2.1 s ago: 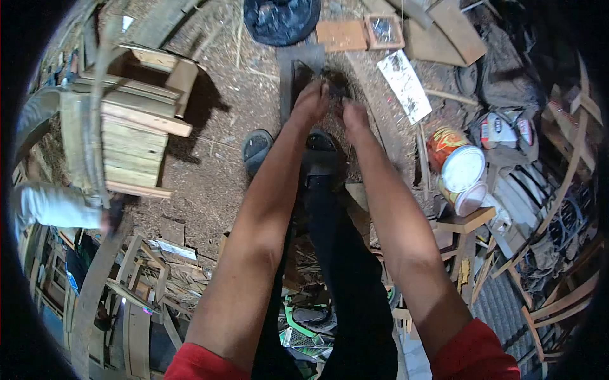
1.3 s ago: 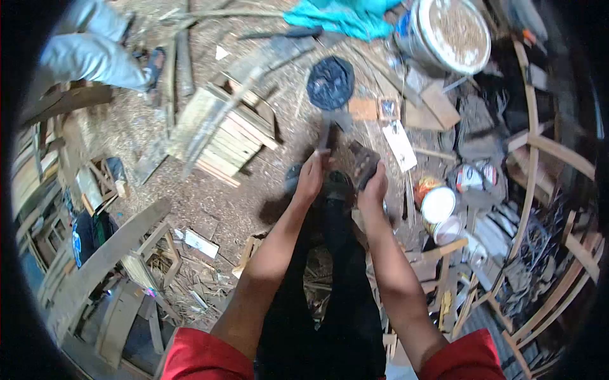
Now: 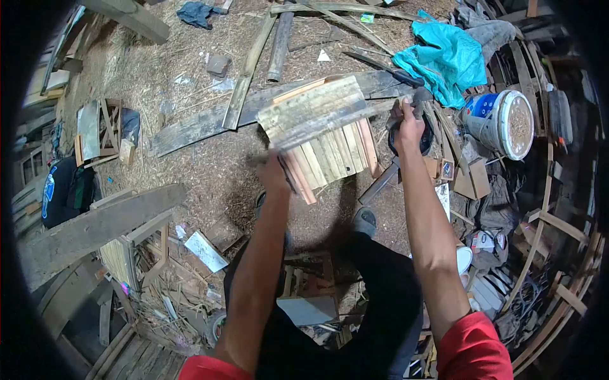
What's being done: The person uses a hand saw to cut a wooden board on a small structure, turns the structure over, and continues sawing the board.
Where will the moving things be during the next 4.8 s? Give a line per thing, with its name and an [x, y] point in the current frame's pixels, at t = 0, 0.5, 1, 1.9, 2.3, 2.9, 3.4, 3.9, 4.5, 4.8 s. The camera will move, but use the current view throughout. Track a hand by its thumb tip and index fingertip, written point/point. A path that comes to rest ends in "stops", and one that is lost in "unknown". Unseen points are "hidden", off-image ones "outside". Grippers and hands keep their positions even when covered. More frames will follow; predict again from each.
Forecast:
small wooden slatted structure with overhanging board: [319, 136] [308, 142] [306, 151] [307, 160] stops
hand saw: [411, 103] [391, 148] [392, 163] [358, 206] [357, 210] [360, 192] [360, 212] [359, 217] [362, 198] [361, 193]
left hand: [271, 148]/[273, 149] [259, 131]/[247, 130] [261, 141]/[247, 139] [341, 163]/[330, 138] [339, 162]/[328, 138] unknown
right hand: [405, 99]/[403, 102] [395, 137]/[401, 136] [388, 156]/[389, 159] [352, 231]/[347, 236] [353, 239]/[350, 246] [356, 223]/[351, 232] [356, 237]/[351, 245] [357, 243]/[353, 251] [360, 225]/[355, 236] [358, 218]/[355, 228]

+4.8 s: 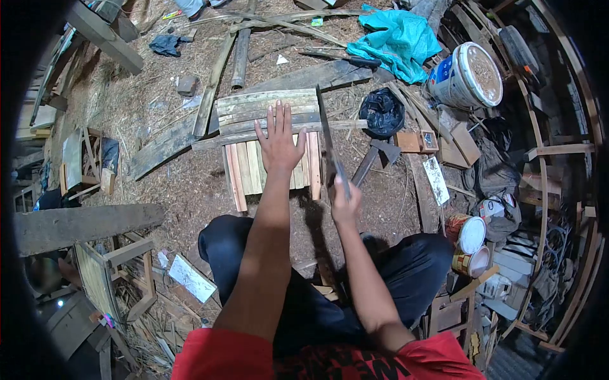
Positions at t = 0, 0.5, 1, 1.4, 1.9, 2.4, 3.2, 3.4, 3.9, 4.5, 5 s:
hand saw: [333, 152] [336, 161] [339, 179] [334, 149] [342, 152] [338, 186] [336, 188] [330, 156] [336, 182] [332, 154] [333, 163]
right hand: [337, 180]/[337, 196] [341, 190]/[340, 207] [337, 214]/[340, 227] [336, 178]/[339, 195] [343, 183]/[345, 198] [338, 218]/[339, 230] [334, 222]/[337, 236] [330, 192]/[332, 205] [335, 218]/[336, 229] [332, 188]/[334, 200] [334, 200]/[335, 208]

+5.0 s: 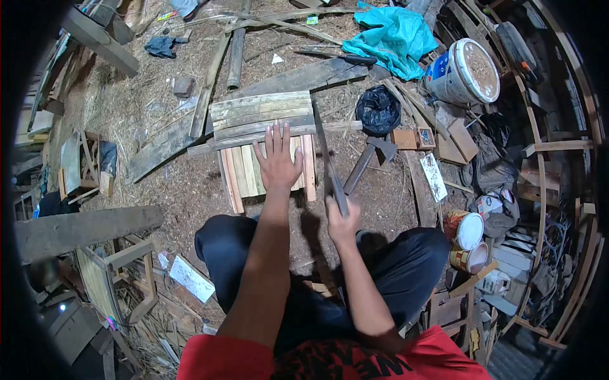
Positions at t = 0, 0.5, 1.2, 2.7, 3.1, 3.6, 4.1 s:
hand saw: [328, 163] [321, 169] [332, 180] [327, 155] [330, 154] [331, 162] [337, 183]
right hand: [330, 200]/[331, 208] [324, 202]/[325, 212] [330, 214]/[333, 229] [329, 187]/[329, 199] [332, 188]/[332, 201] [334, 195]/[335, 209] [338, 218]/[338, 230]

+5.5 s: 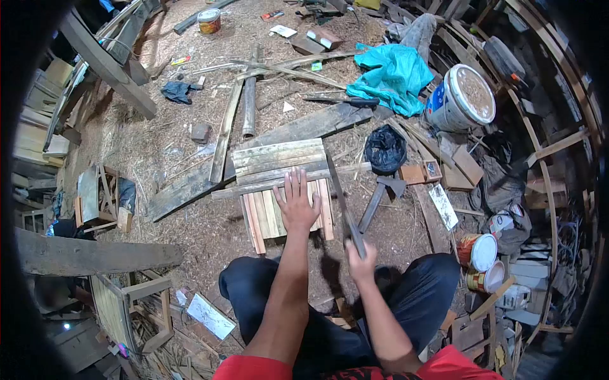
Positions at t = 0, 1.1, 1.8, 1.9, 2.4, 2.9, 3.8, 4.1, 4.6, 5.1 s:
small wooden slatted structure with overhanging board: [284, 186] [285, 187] [282, 196] [281, 197] [290, 187] [296, 189] stops
hand saw: [344, 209] [339, 189] [365, 191] [369, 198] [361, 195] [355, 211] [352, 214] [356, 218] [349, 198] [351, 210]
left hand: [315, 194]/[302, 169] [316, 192]/[303, 169] [280, 200]/[258, 184] [254, 208]/[228, 206] [272, 214]/[250, 218] [275, 207]/[257, 210] unknown
right hand: [347, 241]/[351, 253] [342, 216]/[344, 227] [347, 211]/[347, 212] [339, 218]/[342, 219] [336, 217]/[339, 213] [338, 226]/[340, 222] [347, 243]/[349, 255] [354, 249]/[354, 262] [347, 229]/[348, 240] [347, 240]/[348, 250]

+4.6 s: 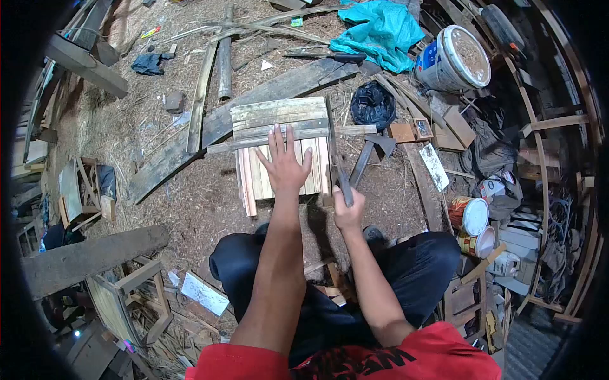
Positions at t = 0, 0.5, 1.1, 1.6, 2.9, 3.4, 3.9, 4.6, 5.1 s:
hand saw: [338, 160] [340, 173] [341, 171] [345, 176] [342, 165] [346, 185] [344, 165] [344, 174] [346, 179]
left hand: [309, 151]/[289, 127] [309, 151]/[288, 126] [307, 151]/[288, 126] [311, 137]/[300, 116] [317, 122]/[307, 102] stops
right hand: [337, 194]/[339, 206] [338, 206]/[339, 216] [339, 204]/[342, 216] [346, 203]/[342, 216] [342, 194]/[342, 209] [344, 214]/[346, 223] [347, 202]/[347, 212] [344, 209]/[347, 223] [345, 207]/[345, 219]

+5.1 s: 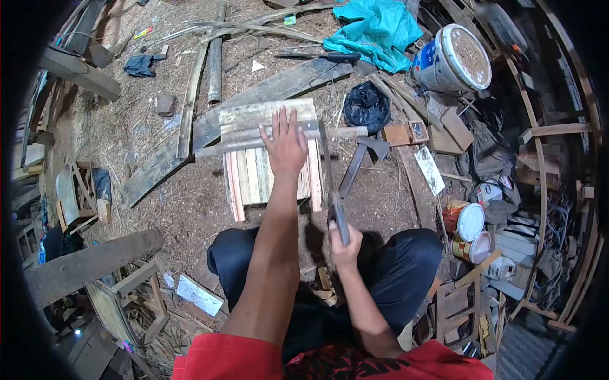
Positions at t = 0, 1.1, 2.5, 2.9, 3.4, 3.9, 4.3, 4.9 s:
hand saw: [332, 190] [329, 160] [334, 144] [334, 145] [334, 148] [337, 182] [339, 183] [332, 153]
left hand: [300, 129]/[293, 108] [301, 125]/[292, 105] [305, 107]/[288, 90] [305, 109]/[287, 90] [304, 108]/[287, 90] [301, 144]/[290, 121] [304, 161]/[289, 136] unknown
right hand: [331, 220]/[331, 231] [330, 194]/[331, 203] [341, 171]/[338, 184] [342, 177]/[343, 192] [340, 175]/[340, 190] [343, 213]/[343, 227] [344, 213]/[344, 227] [338, 182]/[338, 196]

